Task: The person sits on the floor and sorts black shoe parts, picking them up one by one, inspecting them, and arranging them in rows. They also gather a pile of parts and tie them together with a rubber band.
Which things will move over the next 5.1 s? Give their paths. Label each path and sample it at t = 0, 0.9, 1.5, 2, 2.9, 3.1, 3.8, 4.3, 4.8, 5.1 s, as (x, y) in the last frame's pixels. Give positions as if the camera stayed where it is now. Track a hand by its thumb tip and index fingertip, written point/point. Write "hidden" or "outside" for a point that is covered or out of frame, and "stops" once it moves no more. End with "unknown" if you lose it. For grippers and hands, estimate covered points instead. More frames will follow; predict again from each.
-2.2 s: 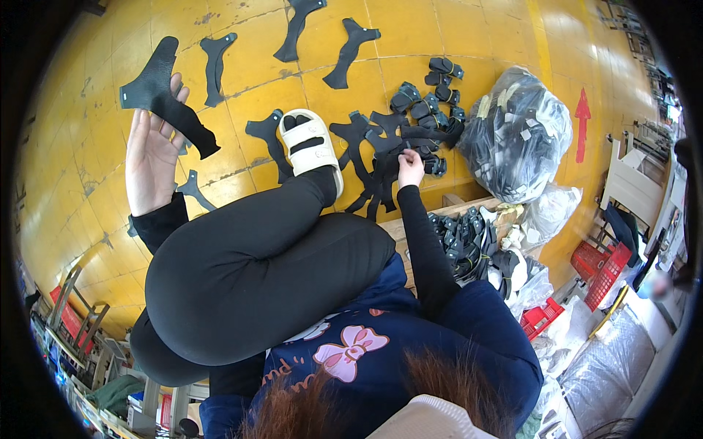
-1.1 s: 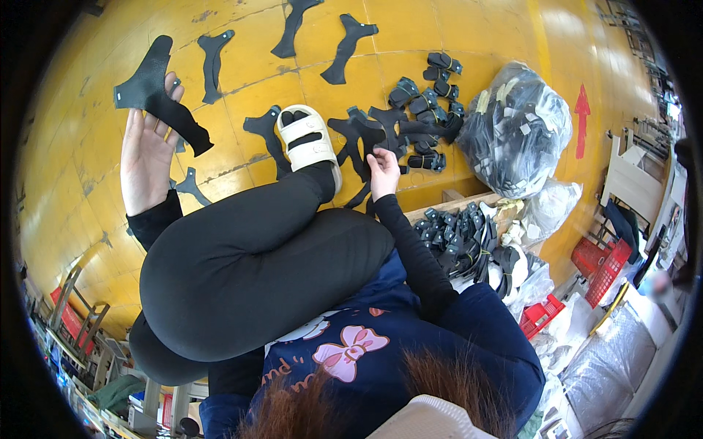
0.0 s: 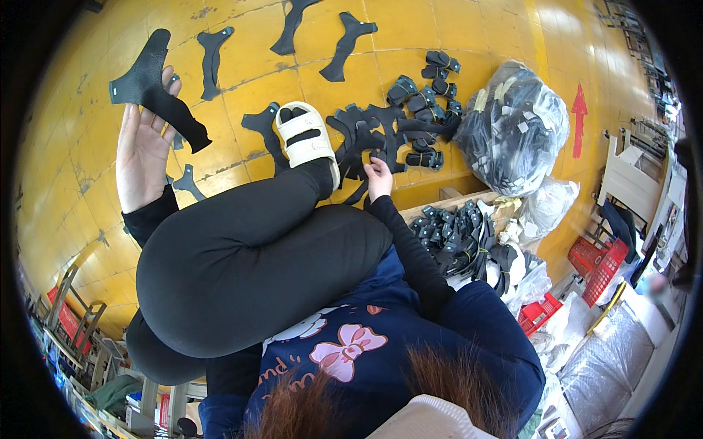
black Y-shaped shoe part: (152, 90) (154, 89) (156, 89) (151, 92) (151, 94) (151, 95) (167, 99) stops
right hand: (365, 164)/(371, 160) (382, 174)/(392, 177) (378, 155)/(386, 150) (365, 157)/(367, 155) (421, 119)/(414, 125) (419, 118)/(415, 125) (370, 149)/(374, 143) (376, 161)/(372, 151) (383, 148)/(393, 147) (383, 144)/(390, 144)

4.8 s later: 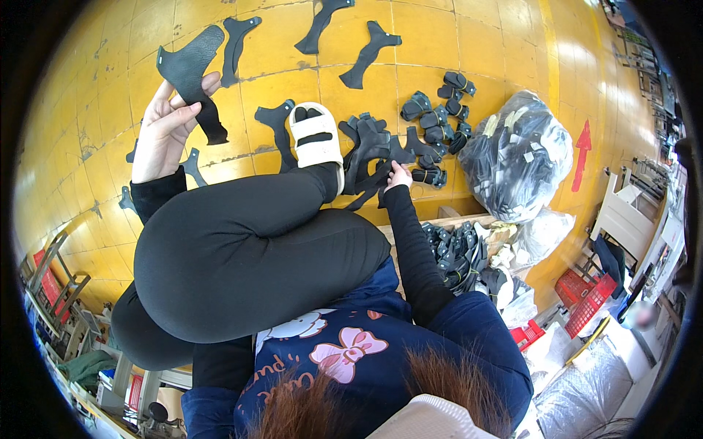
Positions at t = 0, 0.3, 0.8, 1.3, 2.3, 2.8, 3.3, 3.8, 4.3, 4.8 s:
left hand: (194, 106)/(198, 65) (193, 95)/(198, 62) (188, 91)/(200, 67) (189, 87)/(202, 63) (186, 91)/(196, 66) (185, 91)/(195, 66) (183, 92)/(193, 67) (188, 87)/(200, 63) stops
right hand: (392, 161)/(401, 161) (392, 156)/(399, 158) (375, 154)/(389, 150) (400, 166)/(407, 164) (382, 185)/(399, 172) (426, 167)/(432, 162) (362, 168)/(374, 170) (356, 157)/(356, 166) (372, 146)/(369, 151) (379, 146)/(384, 148)

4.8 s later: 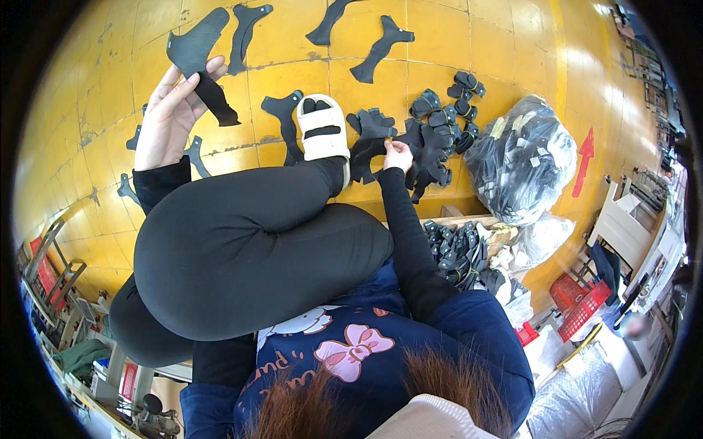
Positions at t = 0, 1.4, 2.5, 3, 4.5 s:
black Y-shaped shoe part: (194, 61) (89, 131) (43, 140) (47, 112) (229, 87)
left hand: (192, 74)/(204, 52) (91, 154)/(89, 69) (38, 181)/(44, 108) (49, 170)/(50, 95) (233, 99)/(226, 95)

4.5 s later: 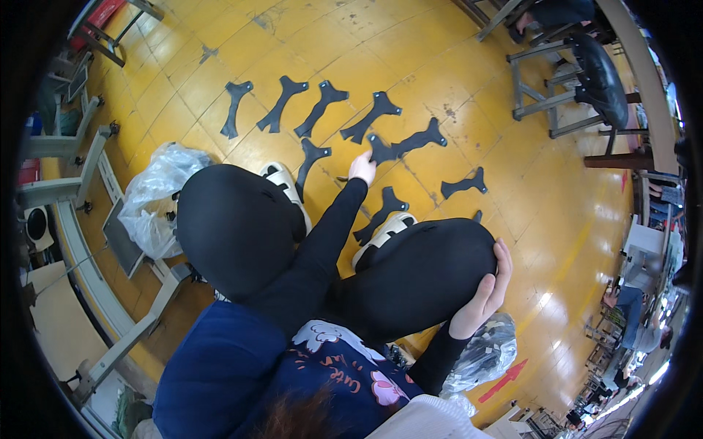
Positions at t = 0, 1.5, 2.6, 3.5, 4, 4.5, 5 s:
black Y-shaped shoe part: hidden hidden (478, 129) (506, 154) (503, 146) (468, 141) (464, 143)
black Y-shaped shoe part: hidden hidden (414, 262) (498, 188) (501, 180) (434, 252) (415, 264)
left hand: (374, 161)/(370, 152) (323, 145)/(318, 144) (468, 143)/(475, 124) (483, 190)/(497, 166) (484, 186)/(493, 164) (458, 160)/(464, 142) (445, 158)/(460, 141)
right hand: (490, 270)/(495, 246) (392, 277)/(396, 277) (397, 271)/(403, 272) (495, 224)/(498, 218) (495, 222)/(496, 217) (425, 268)/(427, 267) (408, 275)/(419, 273)

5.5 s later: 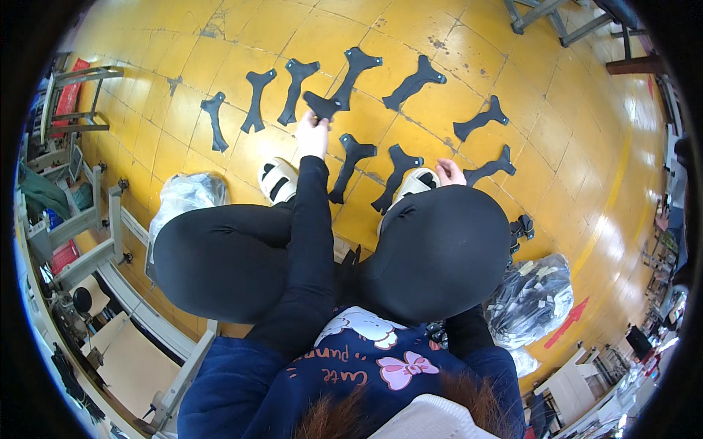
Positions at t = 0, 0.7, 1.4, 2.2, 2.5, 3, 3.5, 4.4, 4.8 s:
black Y-shaped shoe part: (322, 108) (344, 168) (328, 174) (335, 171) (334, 171) (337, 106) (372, 51) (293, 61) (298, 35)
black Y-shaped shoe part: (351, 159) (351, 159) (351, 159) (361, 157) (360, 156) (375, 113) (398, 33) (307, 28) (436, 7)
left hand: (319, 122)/(317, 117) (342, 177)/(342, 173) (331, 180)/(332, 175) (340, 176)/(338, 170) (340, 176)/(338, 170) (342, 116)/(343, 107) (375, 73)/(381, 31) (345, 103)/(319, 32) (273, 67)/(300, 13)
right hand: (433, 166)/(435, 160) (373, 161)/(370, 151) (389, 153)/(388, 151) (381, 166)/(380, 159) (377, 161)/(377, 155) (396, 127)/(392, 119) (486, 24)/outside (437, 68)/(423, 23) (471, 67)/(472, 42)

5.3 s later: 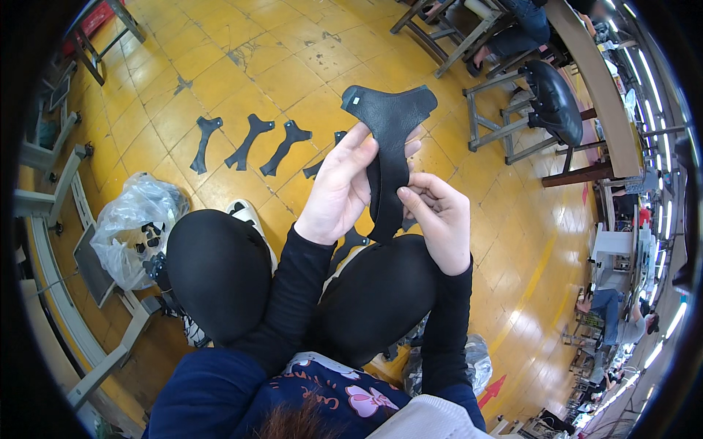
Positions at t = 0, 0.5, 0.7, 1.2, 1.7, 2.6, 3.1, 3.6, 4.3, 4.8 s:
black Y-shaped shoe part: (379, 137) (382, 108) (383, 107) (395, 126) (467, 175) (418, 174) (415, 168) (283, 135) (329, 116) (373, 132)
black Y-shaped shoe part: (391, 126) (381, 142) (382, 143) (387, 160) (379, 147) (383, 158) (386, 156) (261, 127) (307, 120) (343, 133)
black Y-shaped shoe part: (314, 222) (314, 222) (314, 222) (314, 222) (314, 222) (314, 222) (314, 222) (314, 222) (322, 214) (467, 156)
left hand: (364, 131)/(390, 114) (373, 142)/(383, 119) (374, 144)/(385, 124) (380, 158)/(399, 146) (363, 134)/(385, 123) (400, 178)/(399, 137) (389, 176)/(400, 146) (273, 127)/(268, 121) (317, 136)/(313, 109) (357, 157)/(360, 120)
right hand: (404, 192)/(404, 186) (394, 204)/(395, 198) (394, 206)/(395, 201) (434, 180)/(428, 170) (512, 192)/(507, 180) (438, 183)/(449, 165) (436, 179)/(447, 161) (369, 203)/(369, 195) (332, 219)/(335, 215) (482, 177)/(484, 163)

